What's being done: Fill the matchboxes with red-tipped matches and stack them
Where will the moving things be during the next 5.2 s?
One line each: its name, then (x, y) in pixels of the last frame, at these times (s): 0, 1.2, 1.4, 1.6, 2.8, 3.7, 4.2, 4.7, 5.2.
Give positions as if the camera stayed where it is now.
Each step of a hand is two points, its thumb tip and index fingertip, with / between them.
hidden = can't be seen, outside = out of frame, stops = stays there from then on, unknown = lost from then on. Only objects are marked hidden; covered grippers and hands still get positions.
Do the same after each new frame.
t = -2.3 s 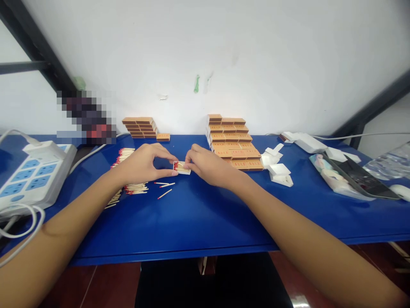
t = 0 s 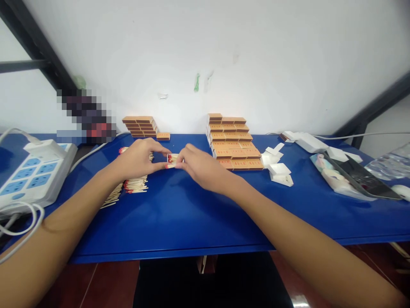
white matchbox tray: (174, 159) (181, 168) (182, 170) (181, 171) (194, 156) (202, 151) (199, 149) (199, 148) hidden
orange matchbox sleeve: (163, 136) (163, 136) (163, 136) (163, 136) (162, 136) (185, 153) (182, 151) (182, 150) (195, 148)
left hand: (174, 164)/(172, 158) (178, 174)/(180, 163) (177, 177)/(179, 165) (178, 179)/(178, 168) (158, 139)/(160, 136) (185, 159)/(182, 149) (181, 157)/(178, 148) (179, 156)/(178, 144) (195, 156)/(188, 147)
right hand: (177, 164)/(179, 167) (183, 161)/(184, 160) (182, 166)/(183, 165) (181, 168)/(181, 167) (199, 165)/(201, 159) (203, 157)/(205, 149) (200, 156)/(201, 146) (200, 155)/(199, 145) (196, 156)/(194, 135)

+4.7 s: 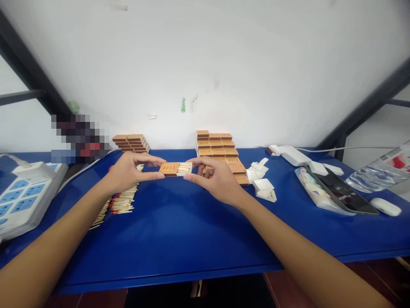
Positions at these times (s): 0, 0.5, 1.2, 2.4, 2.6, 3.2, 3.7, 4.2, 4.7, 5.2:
orange matchbox sleeve: (169, 169) (181, 168) (218, 134) hidden hidden (215, 133) stops
white matchbox tray: (253, 174) (253, 174) (253, 174) (253, 174) (253, 174) (253, 174) (256, 171) (173, 179) (146, 155) (150, 157)
left hand: (165, 176)/(166, 164) (179, 177)/(174, 167) (172, 177)/(173, 170) (170, 178)/(171, 174) (170, 179)/(171, 175) (165, 174)/(169, 176) (147, 157)/(146, 158) (168, 185)/(169, 170) (146, 162)/(144, 156) (148, 163)/(144, 158)
right hand: (184, 176)/(185, 165) (180, 177)/(179, 155) (216, 139)/(218, 132) (196, 132)/(210, 124) (197, 130)/(208, 125) (253, 150)/(257, 156) (257, 170)/(263, 174) (172, 171)/(178, 174) (112, 218)/(122, 203) (124, 204)/(127, 203)

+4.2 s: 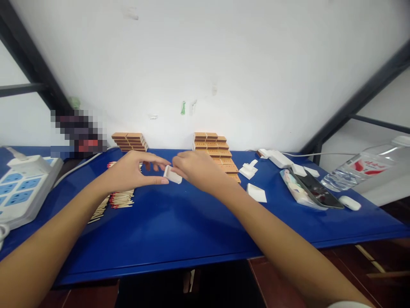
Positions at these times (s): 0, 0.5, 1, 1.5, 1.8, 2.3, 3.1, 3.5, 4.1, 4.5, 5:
white matchbox tray: (173, 175) (146, 153) (149, 155) (159, 156) (167, 168) (167, 180) (178, 183) (177, 180) (178, 180) stops
bunch of red-tipped matches: (122, 201) (122, 201) (119, 202) (143, 199) (175, 186) (185, 184) (180, 182) stops
left hand: (169, 180)/(170, 167) (147, 159)/(144, 154) (148, 160)/(144, 156) (160, 162)/(157, 156) (166, 172)/(165, 164) (164, 186)/(165, 180) (175, 189)/(175, 182) (175, 185)/(176, 178) (176, 185)/(176, 177) (177, 186)/(178, 177) (178, 187)/(179, 178)
right hand: (172, 168)/(177, 171) (113, 211)/(122, 197) (123, 199)/(126, 198) (149, 197)/(151, 197) (174, 190)/(180, 187) (184, 185)/(188, 186) (178, 182)/(179, 182) (183, 179)/(184, 178) (187, 177)/(188, 180) stops

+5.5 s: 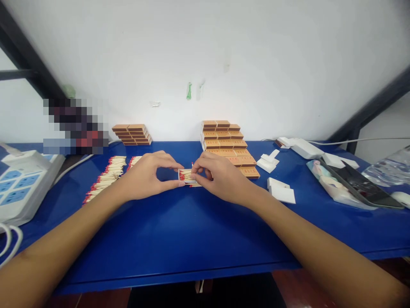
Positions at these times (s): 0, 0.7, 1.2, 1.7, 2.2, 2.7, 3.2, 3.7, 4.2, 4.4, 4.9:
white matchbox tray: (188, 176) (186, 174) (179, 170) (175, 174) (176, 176) (179, 178) (187, 182) (187, 176) stops
bunch of red-tipped matches: (188, 175) (186, 173) (179, 168) (175, 173) (177, 175) (180, 176) (187, 181) (187, 175) stops
left hand: (187, 184)/(187, 173) (184, 181)/(184, 169) (175, 174)/(174, 164) (170, 180)/(169, 174) (172, 182)/(171, 175) (174, 184)/(174, 177) (183, 187)/(183, 179) (183, 183)/(183, 174) stops
right hand: (195, 175)/(195, 178) (197, 167)/(197, 171) (195, 187)/(199, 188) (196, 186)/(203, 187) (196, 187)/(202, 191) (196, 178)/(202, 184) (193, 179)/(194, 179) (197, 170)/(199, 172) (197, 171)/(199, 175) (200, 172)/(197, 174) (198, 168)/(201, 173)

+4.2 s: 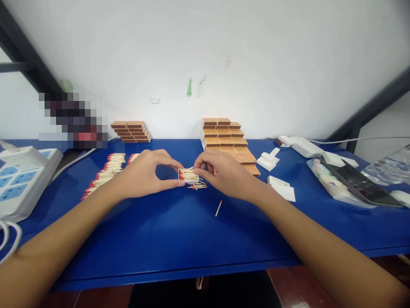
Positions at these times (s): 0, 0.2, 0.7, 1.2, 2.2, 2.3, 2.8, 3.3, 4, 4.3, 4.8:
white matchbox tray: (188, 175) (188, 175) (188, 175) (189, 175) (189, 188) stops
bunch of red-tipped matches: (188, 175) (188, 174) (188, 174) (189, 174) (188, 186) (188, 187) stops
left hand: (186, 183)/(185, 172) (185, 182)/(185, 171) (185, 181)/(185, 170) (187, 183)/(185, 171) (185, 197)/(184, 185) (184, 198)/(184, 188) (183, 195)/(182, 184) stops
right hand: (198, 169)/(199, 173) (201, 170)/(197, 172) (199, 166)/(201, 171) (194, 169)/(196, 172) (194, 187)/(197, 188) (193, 188)/(196, 187) (194, 186)/(197, 188) (190, 185)/(194, 187) (196, 187)/(199, 190) (193, 189)/(193, 192) (189, 189)/(188, 194)

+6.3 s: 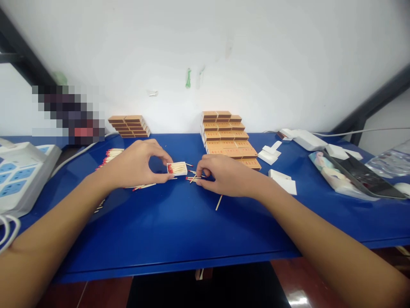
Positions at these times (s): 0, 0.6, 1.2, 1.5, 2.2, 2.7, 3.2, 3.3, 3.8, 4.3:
white matchbox tray: (177, 169) (177, 170) (178, 170) (179, 173) (185, 176) (186, 175) (178, 166) stops
bunch of red-tipped matches: (177, 168) (177, 169) (178, 169) (179, 172) (185, 176) (185, 175) (178, 164) stops
left hand: (171, 174)/(172, 167) (172, 175)/(172, 169) (172, 176)/(172, 170) (174, 178)/(175, 172) (181, 183)/(181, 175) (181, 181)/(182, 173) (175, 173)/(174, 164) stops
right hand: (198, 181)/(202, 180) (197, 180)/(203, 184) (199, 184)/(204, 186) (195, 180)/(199, 182) (193, 175)/(194, 177) (193, 173)/(196, 176) (193, 182)/(198, 185) (192, 180)/(196, 183) (201, 178)/(198, 182) (194, 183)/(196, 185)

